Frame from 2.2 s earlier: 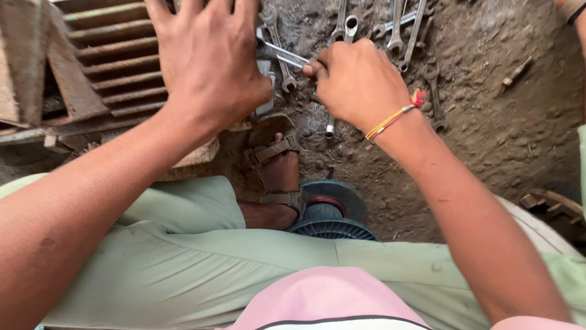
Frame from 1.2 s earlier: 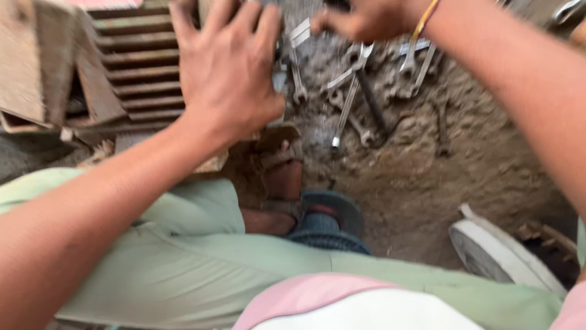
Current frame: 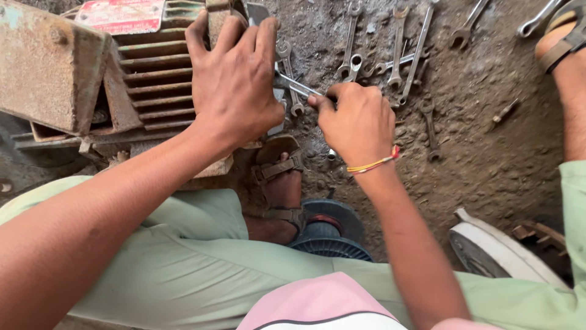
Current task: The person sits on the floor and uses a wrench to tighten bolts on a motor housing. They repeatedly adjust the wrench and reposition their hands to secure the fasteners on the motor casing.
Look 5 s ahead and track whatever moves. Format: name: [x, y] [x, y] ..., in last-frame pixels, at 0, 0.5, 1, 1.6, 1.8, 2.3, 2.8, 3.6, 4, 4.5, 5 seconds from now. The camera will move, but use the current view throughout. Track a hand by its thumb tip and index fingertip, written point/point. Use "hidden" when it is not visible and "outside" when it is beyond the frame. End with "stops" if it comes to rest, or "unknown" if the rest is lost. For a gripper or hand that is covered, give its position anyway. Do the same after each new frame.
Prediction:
silver ring wrench: [313, 94] [321, 65] [309, 43] [323, 78] [323, 89] [331, 86] [302, 17] [330, 92] stops
left hand: [264, 95]/[268, 25] [262, 100]/[263, 56] [274, 107]/[254, 25] [261, 105]/[258, 44] [263, 103]/[260, 52] [263, 99]/[264, 52] [263, 114]/[268, 68] [272, 105]/[270, 49] [264, 104]/[265, 67] [263, 100]/[263, 65] [264, 105]/[260, 73]
right hand: [313, 96]/[328, 102] [307, 68]/[347, 59] [308, 43]/[334, 27] [320, 80]/[338, 80] [322, 91]/[341, 96] [333, 87]/[352, 97] [300, 1]/outside [330, 95]/[339, 95] [328, 97]/[336, 97] [328, 96]/[335, 92] [319, 94]/[341, 101]

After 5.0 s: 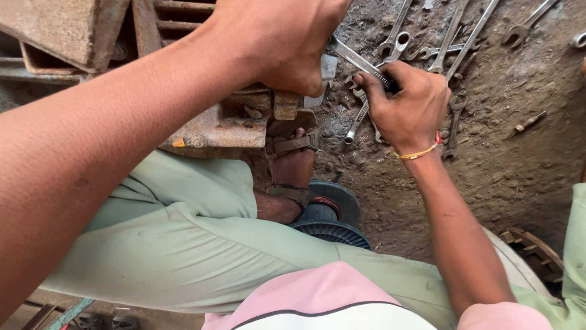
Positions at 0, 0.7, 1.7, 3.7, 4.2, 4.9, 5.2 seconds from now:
silver ring wrench: [375, 72] [383, 24] [367, 6] outside [367, 47] [361, 52] [361, 52]
left hand: [302, 71]/[307, 32] [297, 80]/[319, 20] [303, 63]/outside [335, 50]/outside [316, 71]/outside [312, 54]/outside [308, 54]/outside
right hand: [360, 70]/[381, 83] [377, 3]/[423, 3] [368, 12]/outside outside [373, 44]/[392, 49] [363, 49]/[382, 58] [365, 49]/[384, 62]

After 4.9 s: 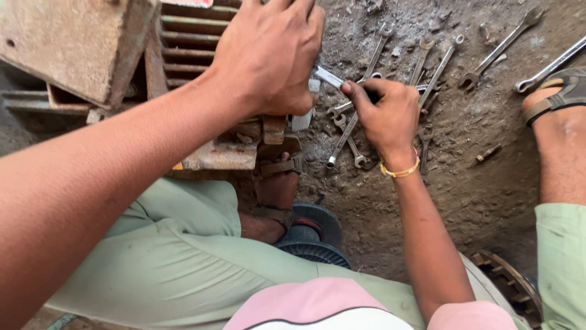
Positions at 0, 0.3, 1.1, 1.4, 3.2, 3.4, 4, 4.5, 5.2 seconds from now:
silver ring wrench: [342, 84] [341, 84] [339, 86] [351, 95] hidden hidden hidden outside [354, 103]
left hand: [299, 84]/[301, 32] [295, 84]/[297, 37] [298, 87]/[296, 31] [297, 86]/[302, 33] outside outside [299, 69]/[303, 30] [290, 73]/[294, 0] [283, 97]/[287, 31]
right hand: [343, 82]/[359, 91] [345, 82]/[361, 94] [336, 83]/[358, 104] [331, 93]/[366, 108] unknown

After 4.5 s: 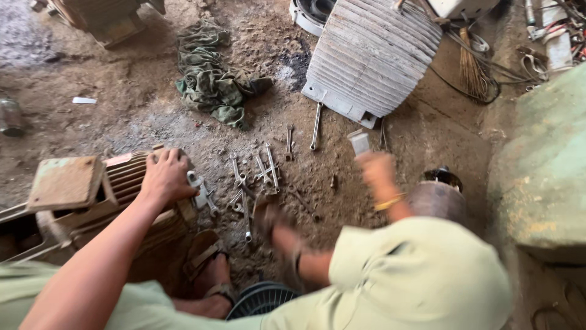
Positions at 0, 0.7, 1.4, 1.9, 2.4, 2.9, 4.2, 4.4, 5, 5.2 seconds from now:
silver ring wrench: [363, 147] [252, 202] [230, 194] [243, 199] [240, 202] [235, 208] [269, 4] [264, 24] [249, 60] [250, 61]
left hand: [197, 194]/[184, 161] [197, 203]/[186, 175] [199, 204]/[188, 179] [199, 197]/[186, 168] [198, 198]/[187, 169] [198, 198]/[187, 170] [196, 194]/[188, 166] stops
right hand: [360, 159]/[362, 162] [246, 207]/[248, 201] [230, 199]/[232, 197] [244, 205]/[245, 201] [241, 208]/[242, 203] [238, 214]/[237, 212] outside [258, 35]/[272, 46] [247, 69]/[256, 64] [248, 71]/[255, 65]

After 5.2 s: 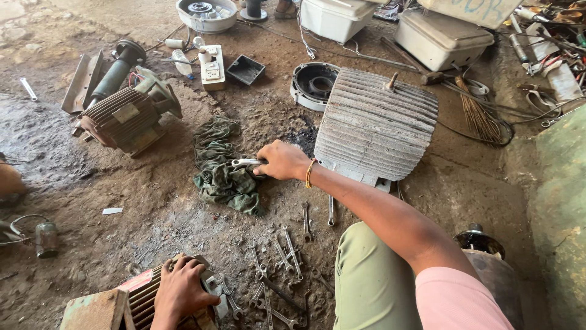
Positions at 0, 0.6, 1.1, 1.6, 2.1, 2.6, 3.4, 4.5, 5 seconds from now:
silver ring wrench: [255, 162] [254, 163] [255, 166] [254, 172] [255, 226] [242, 288] [245, 284] [245, 285] [244, 265]
left hand: [215, 304]/[202, 268] [216, 304]/[202, 270] [215, 305]/[202, 271] [214, 302]/[203, 267] [214, 311]/[199, 271] [208, 301]/[198, 270] [207, 302]/[202, 276] [211, 302]/[207, 279] [211, 302]/[209, 274]
right hand: [254, 172]/[260, 163] [253, 173]/[259, 163] [256, 175]/[260, 167] [257, 181]/[261, 173] [266, 228]/[265, 224] [248, 287]/[245, 286] [246, 281]/[251, 282] [247, 286]/[256, 286] [242, 263]/[252, 260]

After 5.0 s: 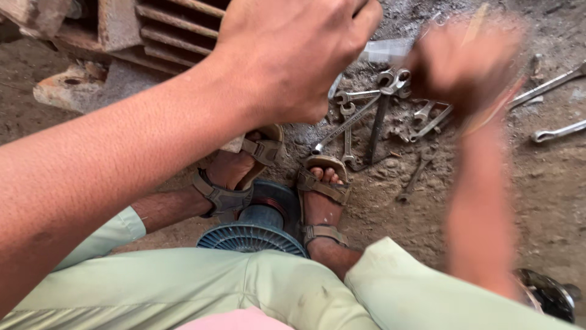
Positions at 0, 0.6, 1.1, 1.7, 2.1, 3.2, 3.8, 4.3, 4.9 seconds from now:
silver ring wrench: [403, 50] [366, 92] [370, 86] [383, 88] [392, 71] [422, 5] [389, 60] [386, 67] [399, 60]
left hand: [310, 73]/[354, 18] [311, 72]/[342, 27] [307, 67]/[337, 30] [325, 67]/[351, 25] [309, 68]/[342, 30] [316, 57]/outside [317, 47]/outside [336, 51]/outside [324, 54]/outside
right hand: [405, 45]/[420, 62] [372, 101]/[370, 108] [371, 82]/[378, 107] [381, 74]/[399, 97] [385, 71]/[407, 93] [392, 31]/[441, 8] [384, 60]/[406, 76] [382, 59]/[396, 82] [387, 50]/[424, 66]

